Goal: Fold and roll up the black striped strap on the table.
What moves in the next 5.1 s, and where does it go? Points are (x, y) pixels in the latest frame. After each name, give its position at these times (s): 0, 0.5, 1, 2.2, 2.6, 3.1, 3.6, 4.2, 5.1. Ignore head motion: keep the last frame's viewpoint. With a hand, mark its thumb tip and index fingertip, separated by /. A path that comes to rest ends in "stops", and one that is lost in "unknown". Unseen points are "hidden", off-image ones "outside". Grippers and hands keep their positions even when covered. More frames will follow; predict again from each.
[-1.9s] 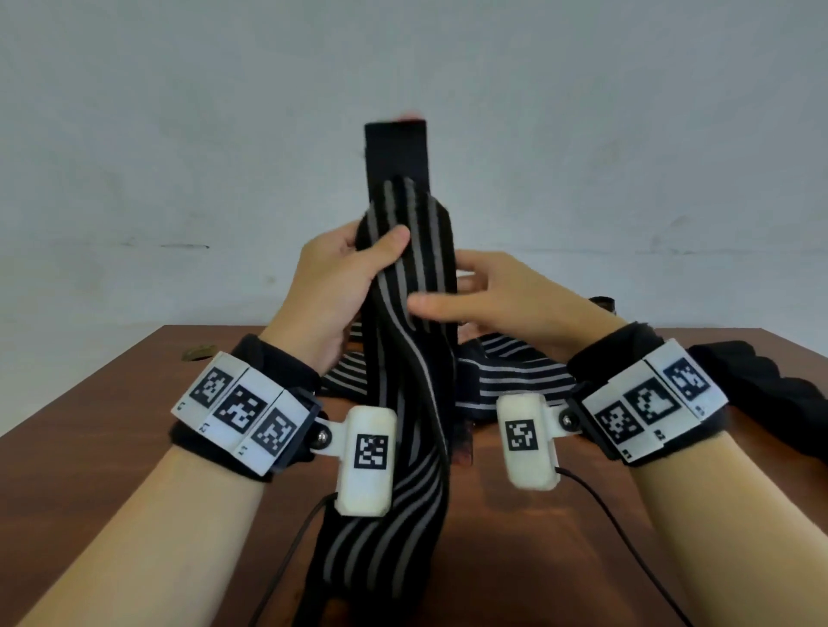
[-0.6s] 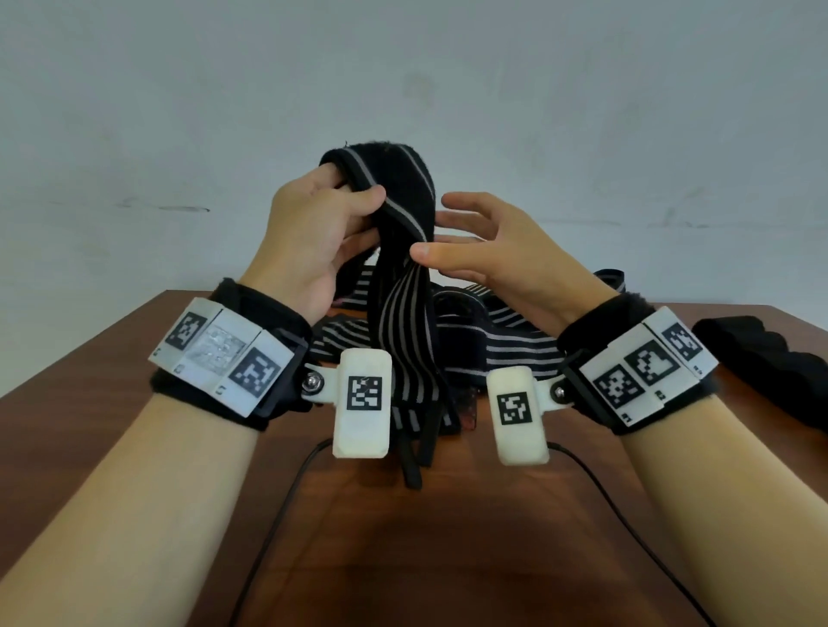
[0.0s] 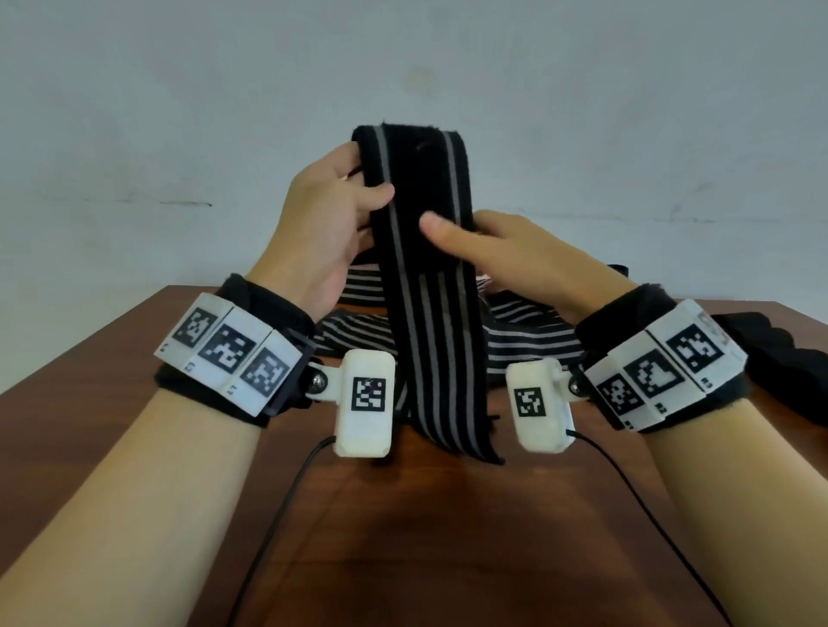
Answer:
black strap with grey stripes: (430, 284) (466, 313) (452, 336) (458, 351) (455, 357) (463, 352) (461, 364) (450, 347) (451, 334)
left hand: (386, 194)/(405, 152) (456, 244)/(467, 260) (445, 221)/(459, 206) (428, 222)/(429, 195) (431, 233)/(441, 205) (449, 230)/(469, 234) (448, 200)/(476, 231) (429, 201)/(434, 213) (448, 176)/(465, 218)
right hand: (423, 213)/(433, 232) (473, 225)/(487, 148) (465, 218)/(458, 190) (470, 219)/(462, 170) (454, 248)/(457, 187) (468, 239)/(481, 194) (466, 244)/(463, 217) (450, 210)/(435, 209) (460, 240)/(455, 187)

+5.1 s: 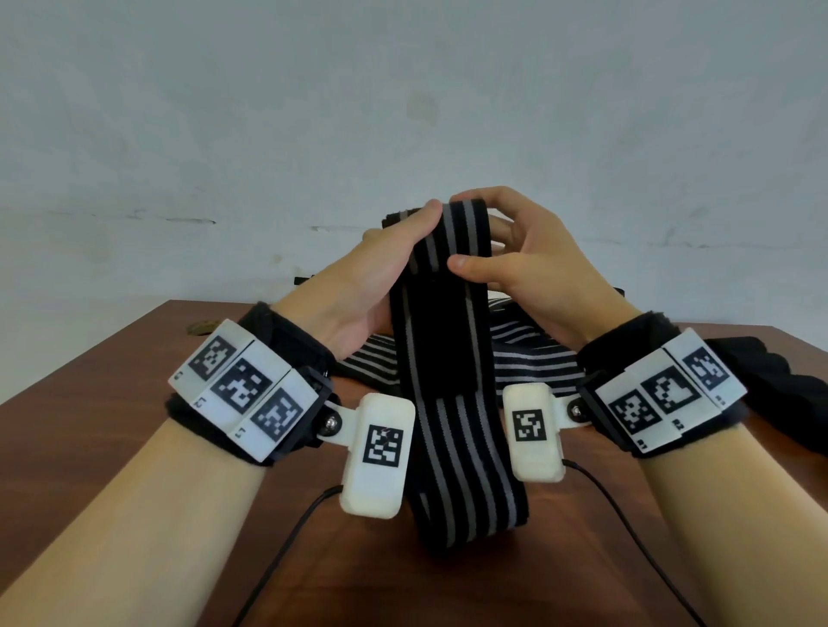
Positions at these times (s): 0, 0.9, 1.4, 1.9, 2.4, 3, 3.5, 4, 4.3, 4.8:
black strap with grey stripes: (446, 356) (450, 356) (450, 320) (455, 304) (407, 277) (412, 468) (422, 513) (424, 533) (422, 539) (415, 490)
left hand: (444, 203)/(461, 243) (440, 255)/(420, 236) (449, 218)/(438, 218) (442, 210)/(460, 201) (367, 164)/(354, 155) (380, 258)/(386, 276) (405, 369)/(415, 361) (407, 379)/(423, 387) (375, 337)/(433, 388) (392, 367)/(422, 375)
right hand: (455, 264)/(451, 212) (451, 225)/(426, 255) (468, 204)/(468, 204) (449, 195)/(460, 191) (387, 273)/(388, 261) (407, 429)/(414, 404) (425, 364)/(414, 364) (428, 391)/(428, 355) (427, 410)/(423, 350) (433, 431)/(419, 362)

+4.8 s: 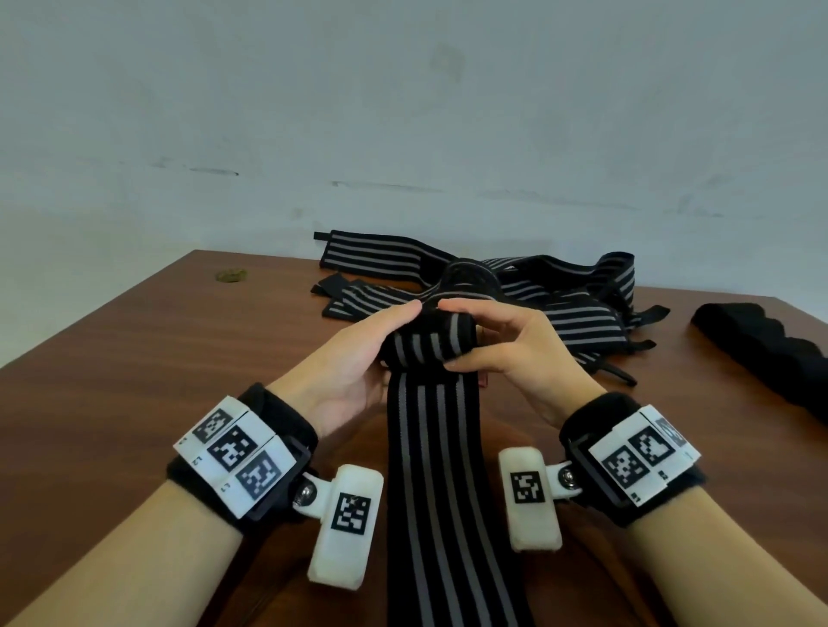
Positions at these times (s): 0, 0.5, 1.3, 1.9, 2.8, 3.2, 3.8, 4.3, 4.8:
black strap with grey stripes: (435, 414) (432, 412) (439, 396) (439, 392) (433, 370) (434, 372) (444, 377) (440, 369) (427, 340)
left hand: (418, 306)/(443, 316) (424, 316)/(428, 299) (434, 335)/(436, 320) (422, 312)/(436, 323) (434, 324)/(441, 332) (438, 315)/(430, 324) (426, 316)/(439, 341) (399, 288)/(444, 344) (422, 316)/(434, 309)
right hand: (451, 366)/(441, 304) (448, 325)/(429, 321) (444, 349)/(441, 307) (450, 363)/(440, 300) (443, 354)/(431, 316) (440, 348)/(432, 315) (444, 343)/(440, 328) (447, 371)/(431, 315) (449, 321)/(422, 320)

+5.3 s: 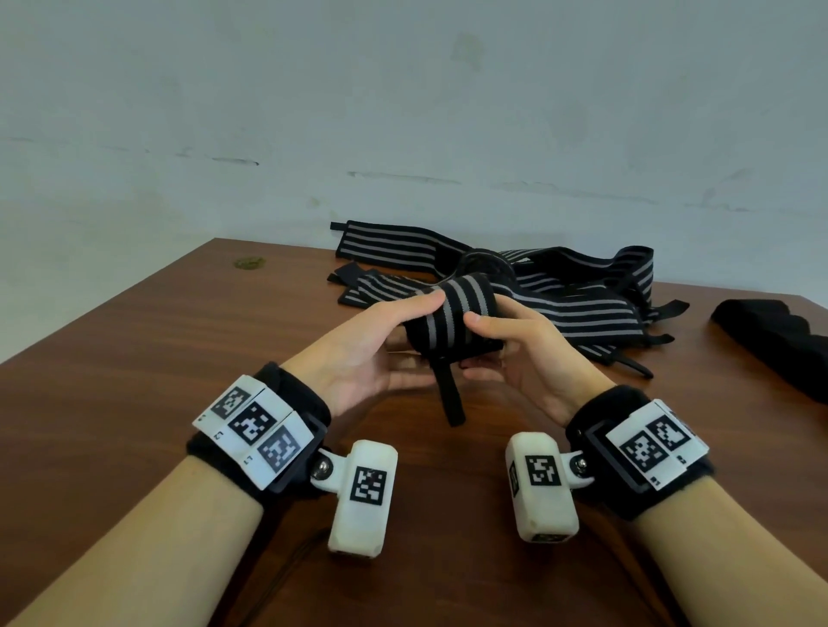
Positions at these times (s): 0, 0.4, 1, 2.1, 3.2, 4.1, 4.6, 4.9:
black strap with grey stripes: (453, 318) (453, 321) (462, 310) (746, 304) (719, 304) (666, 310) (684, 316) (693, 305)
left hand: (445, 301)/(453, 304) (449, 323)/(450, 310) (456, 304)/(453, 303) (728, 298)/(703, 296) (566, 342)/(540, 309) (624, 279)/(614, 276) (683, 288)/(669, 306) (684, 287)/(656, 316)
right hand: (466, 318)/(455, 294) (461, 315)/(450, 306) (469, 303)/(469, 299) (762, 300)/(766, 295) (594, 337)/(603, 297) (665, 321)/(657, 277) (663, 321)/(665, 293) (676, 305)/(715, 294)

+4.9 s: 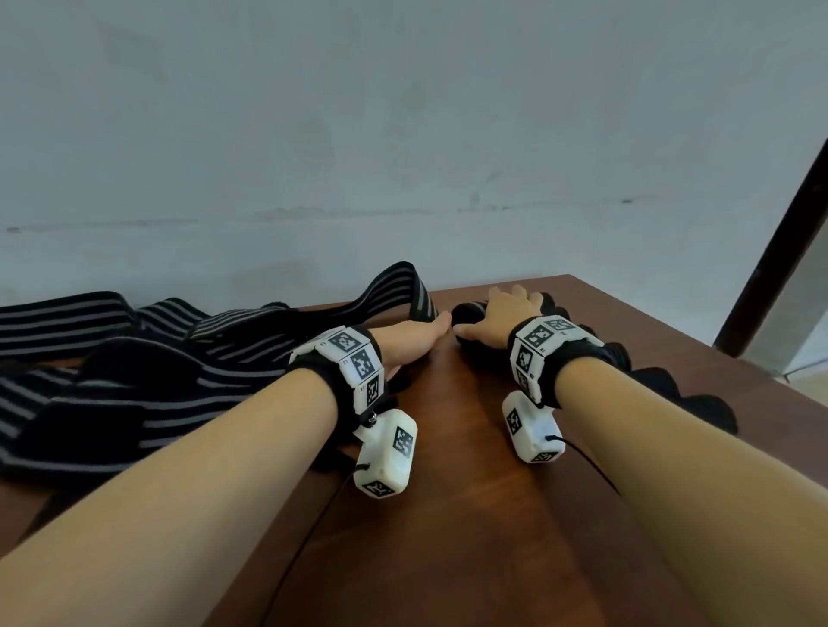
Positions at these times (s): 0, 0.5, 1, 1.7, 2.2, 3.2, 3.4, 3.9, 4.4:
black strap with grey stripes: (323, 314) (323, 314) (323, 314) (368, 301) (264, 203) (264, 348) (246, 381) (269, 401) (279, 410)
black strap with grey stripes: (188, 407) (188, 407) (188, 407) (188, 407) (188, 407) (188, 407) (188, 407) (188, 407) (168, 499)
left hand: (452, 309)/(443, 337) (434, 317)/(431, 344) (269, 258)/(298, 297) (221, 271)/(230, 289) (185, 243)/(162, 245) (108, 339)/(117, 359) (41, 378)/(94, 375) (89, 409)/(127, 398) (125, 418)/(156, 417)
right hand: (457, 322)/(492, 300) (464, 330)/(488, 303) (374, 358)/(408, 312) (375, 281)/(368, 263) (86, 2)/outside (151, 263)/(145, 277) (261, 366)/(272, 342) (279, 408)/(277, 359) (279, 436)/(283, 385)

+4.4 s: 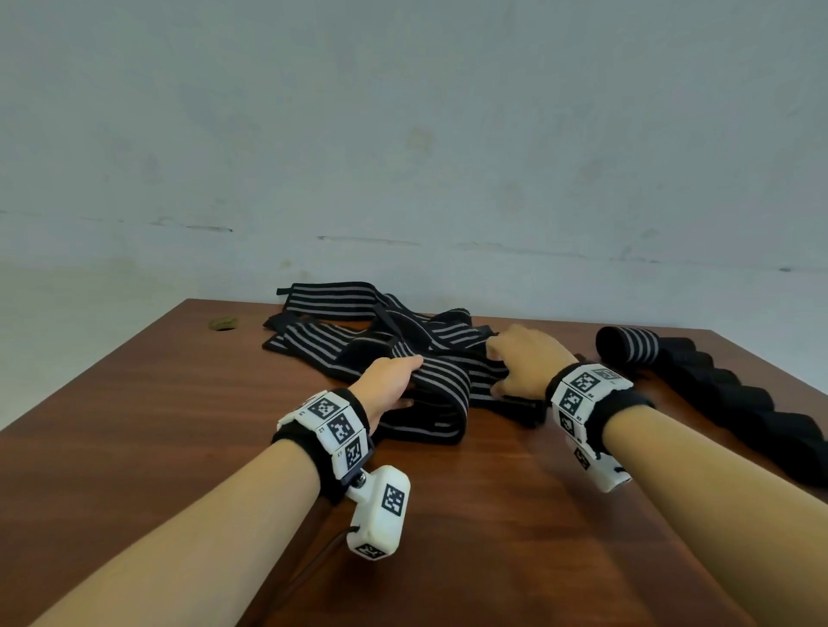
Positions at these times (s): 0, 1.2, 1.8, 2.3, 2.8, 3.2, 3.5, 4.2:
black strap with grey stripes: (435, 392) (372, 359) (344, 329) (364, 393) (332, 352) (365, 261) (396, 259) (447, 320)
black strap with grey stripes: (489, 383) (477, 397) (431, 398) (403, 294) (416, 340) (444, 389) (445, 397) (490, 382)
left hand: (420, 352)/(419, 360) (342, 312)/(362, 315) (324, 263)/(356, 264) (381, 327)/(405, 336) (312, 286)/(335, 284) (333, 209)/(363, 217) (351, 213)/(392, 232) (406, 390)/(405, 389)
right hand: (488, 389)/(490, 358) (465, 367)/(461, 390) (364, 340)/(374, 349) (396, 275)/(387, 269) (448, 279)/(445, 279) (401, 309)/(402, 304) (390, 324)/(397, 289) (519, 218)/(522, 227)

